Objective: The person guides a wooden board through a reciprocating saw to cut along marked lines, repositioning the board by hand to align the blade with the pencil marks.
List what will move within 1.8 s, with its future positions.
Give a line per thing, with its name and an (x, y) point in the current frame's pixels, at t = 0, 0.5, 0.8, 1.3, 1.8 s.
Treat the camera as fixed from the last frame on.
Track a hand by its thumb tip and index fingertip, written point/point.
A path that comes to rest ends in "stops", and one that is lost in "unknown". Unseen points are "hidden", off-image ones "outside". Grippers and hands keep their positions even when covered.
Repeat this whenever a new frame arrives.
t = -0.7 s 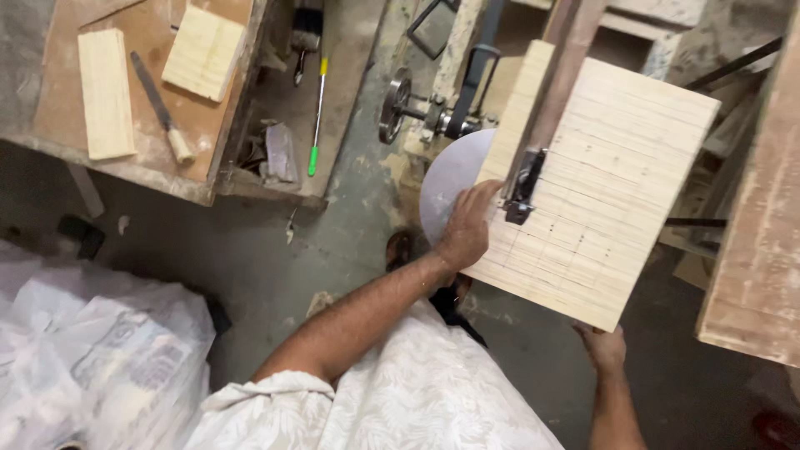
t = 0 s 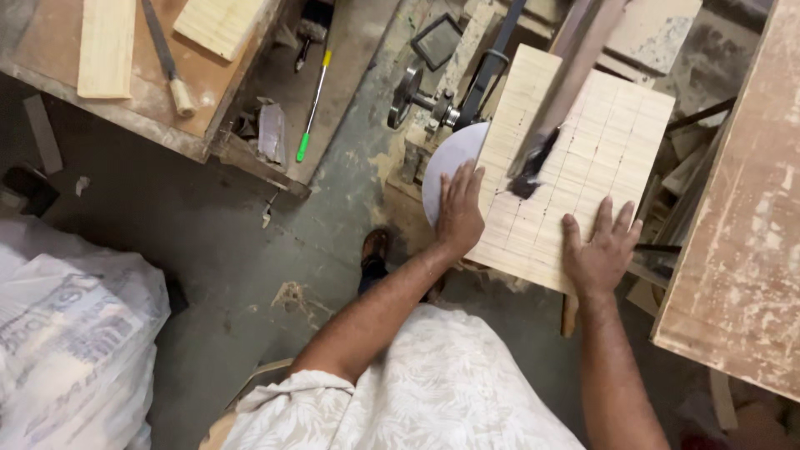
left hand: (469, 206)/(480, 169) (463, 203)/(479, 164) (462, 197)/(480, 161) (465, 192)/(482, 159) (465, 189)/(482, 158)
right hand: (563, 221)/(606, 200) (574, 210)/(617, 195) (575, 212)/(616, 200) (587, 210)/(626, 201) (596, 213)/(627, 203)

